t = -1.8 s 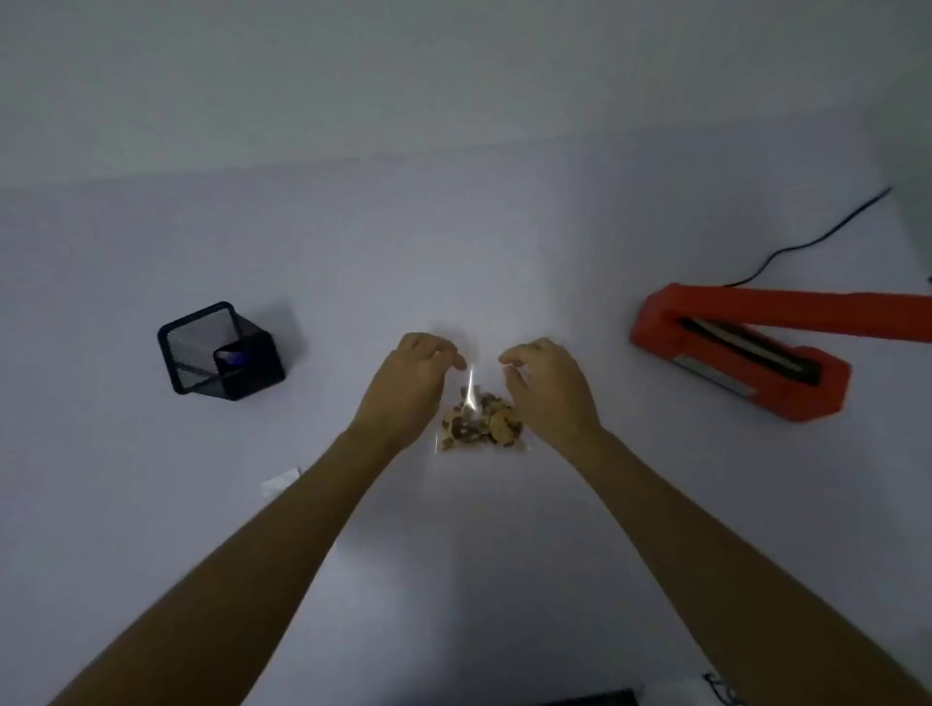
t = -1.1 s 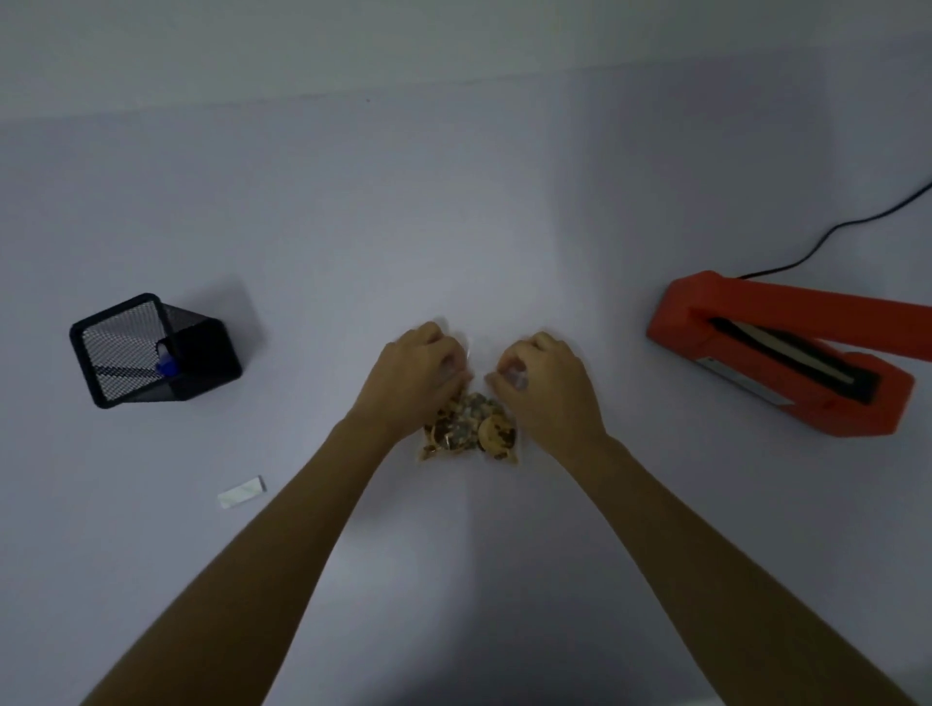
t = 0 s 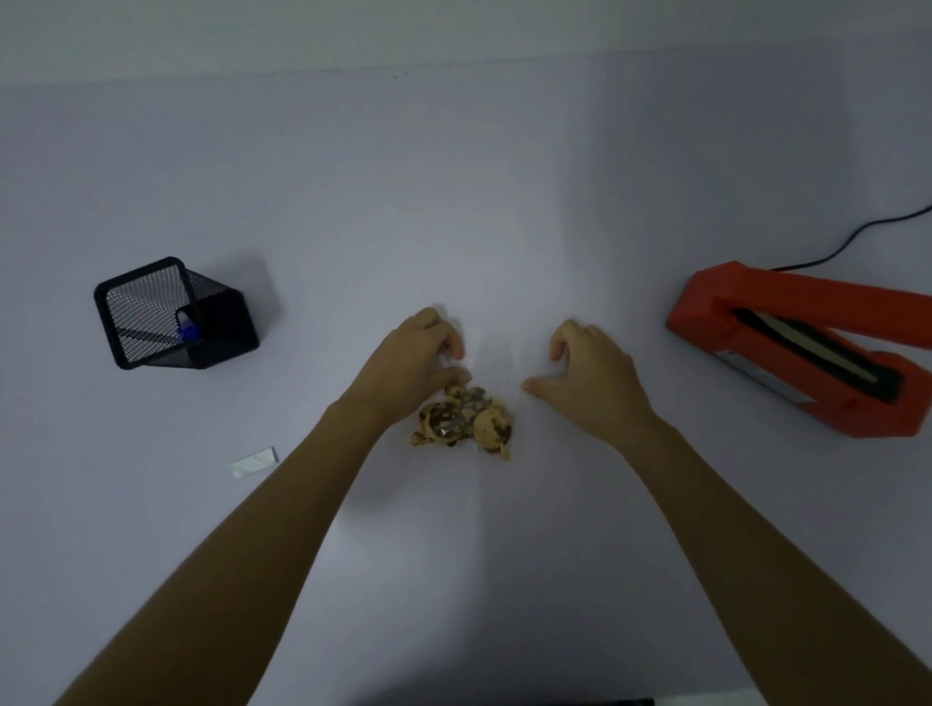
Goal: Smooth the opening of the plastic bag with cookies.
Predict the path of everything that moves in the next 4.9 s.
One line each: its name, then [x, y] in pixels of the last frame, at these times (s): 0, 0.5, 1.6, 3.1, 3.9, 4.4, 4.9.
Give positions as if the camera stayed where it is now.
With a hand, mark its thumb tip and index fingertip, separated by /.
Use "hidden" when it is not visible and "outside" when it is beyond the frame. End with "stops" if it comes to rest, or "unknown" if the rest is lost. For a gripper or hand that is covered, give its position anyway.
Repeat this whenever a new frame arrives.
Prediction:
left hand: [469, 375]/[457, 355] [469, 376]/[461, 354] [417, 421]/[432, 363] [438, 368]/[458, 334] [445, 378]/[453, 330] [441, 373]/[458, 328] [466, 343]/[411, 263]
right hand: [524, 382]/[557, 363] [507, 387]/[559, 361] [509, 384]/[558, 355] [531, 395]/[519, 348] [472, 373]/[522, 283] [509, 374]/[552, 292] [511, 373]/[561, 287]

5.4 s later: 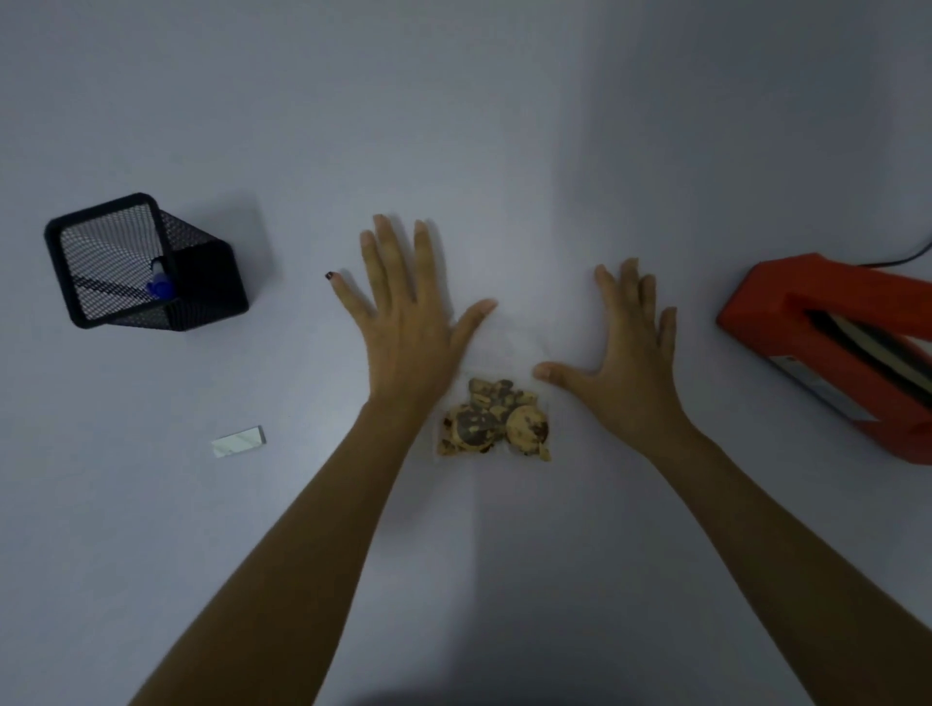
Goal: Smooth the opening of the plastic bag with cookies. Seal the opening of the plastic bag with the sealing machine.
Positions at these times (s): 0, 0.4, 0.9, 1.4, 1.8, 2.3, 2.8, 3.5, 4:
left hand: [483, 295]/[418, 228] [461, 356]/[388, 275] [418, 347]/[425, 357] [469, 365]/[424, 363] [467, 364]/[423, 362] [456, 371]/[454, 315] [462, 363]/[413, 299] [483, 376]/[417, 335] [504, 381]/[487, 362]
right hand: [534, 362]/[605, 263] [533, 361]/[605, 262] [532, 360]/[608, 261] [527, 310]/[610, 246] [519, 311]/[600, 245] [478, 349]/[552, 252] [510, 365]/[598, 263] [516, 365]/[537, 369] [543, 373]/[576, 381]

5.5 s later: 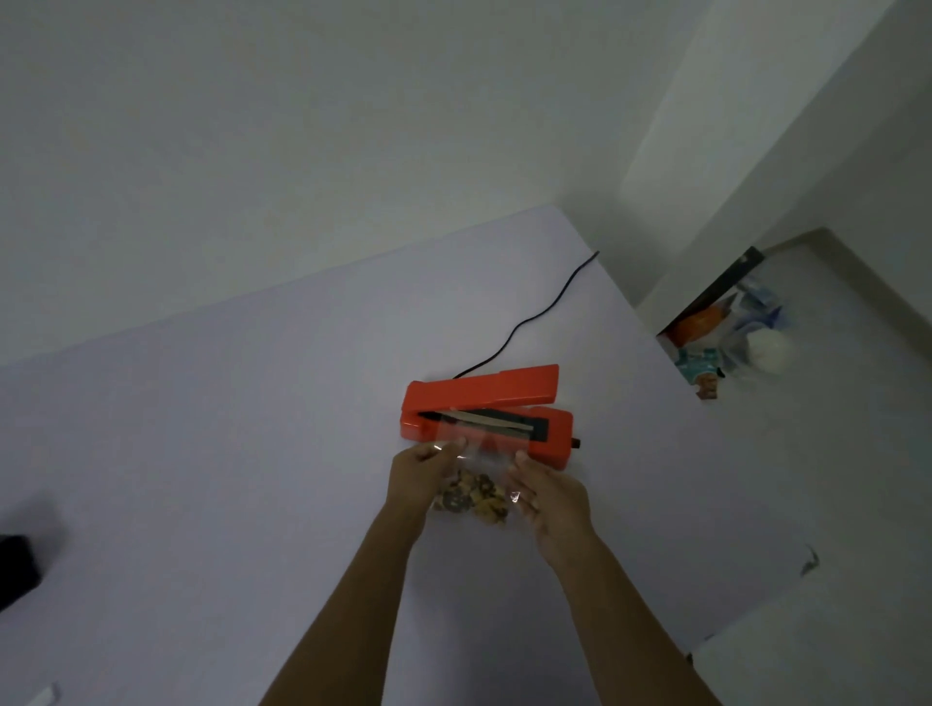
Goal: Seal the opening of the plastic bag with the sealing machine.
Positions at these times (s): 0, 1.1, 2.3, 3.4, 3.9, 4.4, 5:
left hand: [464, 440]/[463, 451] [465, 435]/[462, 455] [469, 432]/[460, 456] [471, 446]/[469, 449] [445, 483]/[442, 477] stops
right hand: [515, 459]/[513, 463] [530, 447]/[529, 469] [571, 411]/[573, 399] [565, 422]/[571, 415] [565, 422]/[567, 417] stops

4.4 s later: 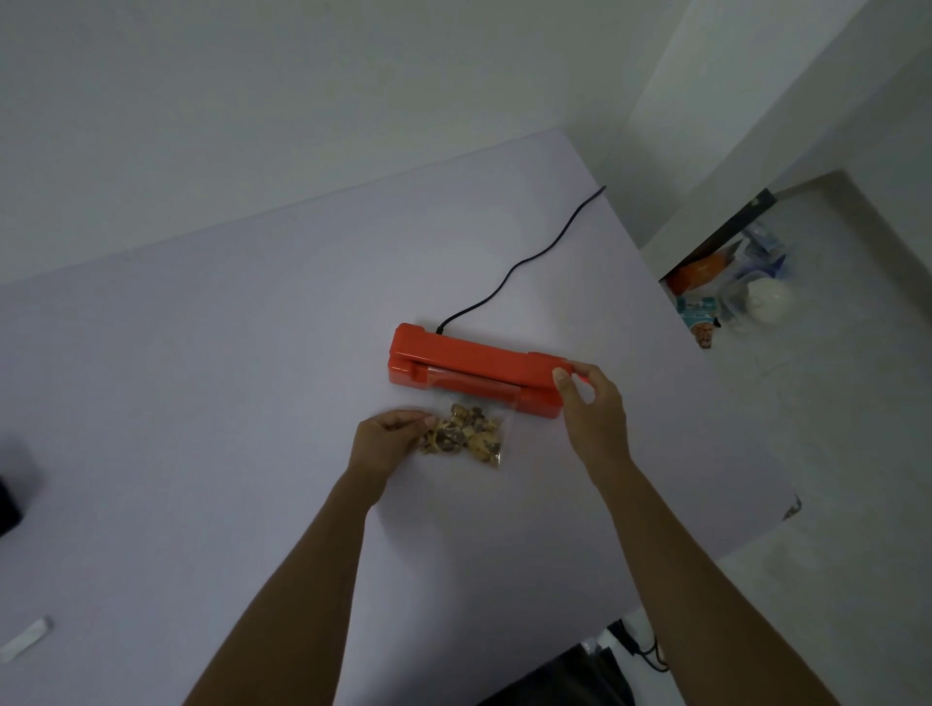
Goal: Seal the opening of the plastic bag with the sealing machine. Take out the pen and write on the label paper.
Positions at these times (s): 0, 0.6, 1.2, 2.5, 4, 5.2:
clear plastic bag of cookies: [467, 422] [467, 423] [467, 423] [466, 424] [469, 423] [257, 571]
red heat sealing machine: [479, 371] [478, 370] [482, 372] [454, 361] [457, 359] [475, 361]
left hand: [433, 424]/[433, 419] [433, 425]/[433, 419] [436, 425]/[433, 414] [404, 351]/[402, 321] [406, 356]/[391, 321] [235, 561]/[222, 566]
right hand: [559, 367]/[560, 367] [560, 368]/[562, 366] [566, 364]/[570, 361] [499, 409]/[502, 419] [501, 395]/[491, 398] [301, 517]/[313, 510]

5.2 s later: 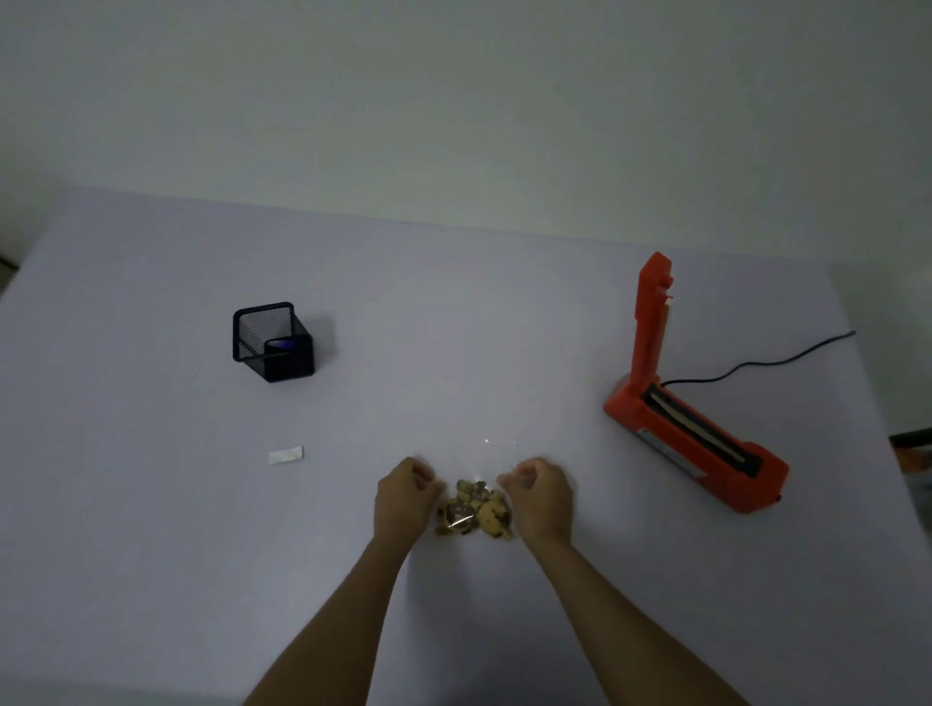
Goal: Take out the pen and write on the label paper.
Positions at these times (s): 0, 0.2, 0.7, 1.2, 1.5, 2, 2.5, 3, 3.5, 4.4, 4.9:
clear plastic bag of cookies: [476, 498] [471, 499] [416, 501] stops
blue marker pen: [282, 345] [282, 345] [282, 345] [264, 330] [233, 321] [239, 356] [394, 338] [307, 489] [311, 499] stops
small blue pen cap: hidden hidden hidden hidden [159, 321] [150, 374] [23, 384] [195, 417] [188, 404] [196, 410] [196, 410]
left hand: [442, 482]/[431, 481] [420, 457]/[415, 464] [246, 410]/[239, 360] [215, 385]/[216, 339] [162, 340]/[174, 307] [98, 376]/[129, 392] [0, 379]/[17, 428] [189, 415]/[188, 424] [183, 405]/[175, 395] [275, 444]/[272, 438] [281, 454]/[281, 442]
right hand: [500, 477]/[512, 477] [497, 466]/[515, 453] [280, 358]/[304, 323] [271, 321]/[278, 322] [252, 313]/[250, 315] [162, 344]/[163, 361] [354, 316]/[336, 324] [280, 491]/[284, 468] [293, 511]/[284, 505] [288, 504]/[288, 456] [289, 507]/[291, 459]

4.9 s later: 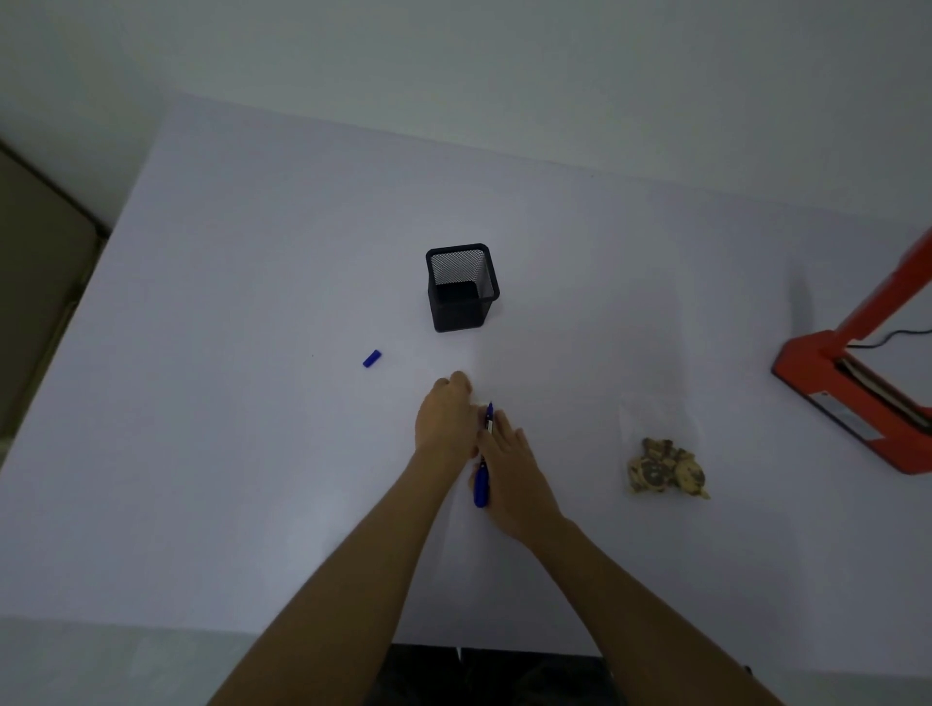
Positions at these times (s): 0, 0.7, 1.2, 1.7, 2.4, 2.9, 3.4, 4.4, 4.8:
blue marker pen: [485, 454] [493, 424] [493, 384] [512, 384] [502, 393] [497, 403] [500, 377] [521, 369] [526, 371]
left hand: [472, 407]/[466, 395] [468, 388]/[467, 398] [464, 370]/[473, 381] [478, 377]/[487, 398] [474, 385]/[484, 392] [474, 440]/[478, 407] [473, 431]/[476, 406] [474, 429]/[476, 397] [474, 430]/[476, 398]
right hand: [476, 461]/[476, 413] [474, 426]/[480, 399] [481, 378]/[483, 391] [508, 379]/[504, 391] [492, 390]/[495, 403] [486, 403]/[492, 410] [485, 365]/[484, 348] [489, 366]/[496, 379] [491, 368]/[500, 378]

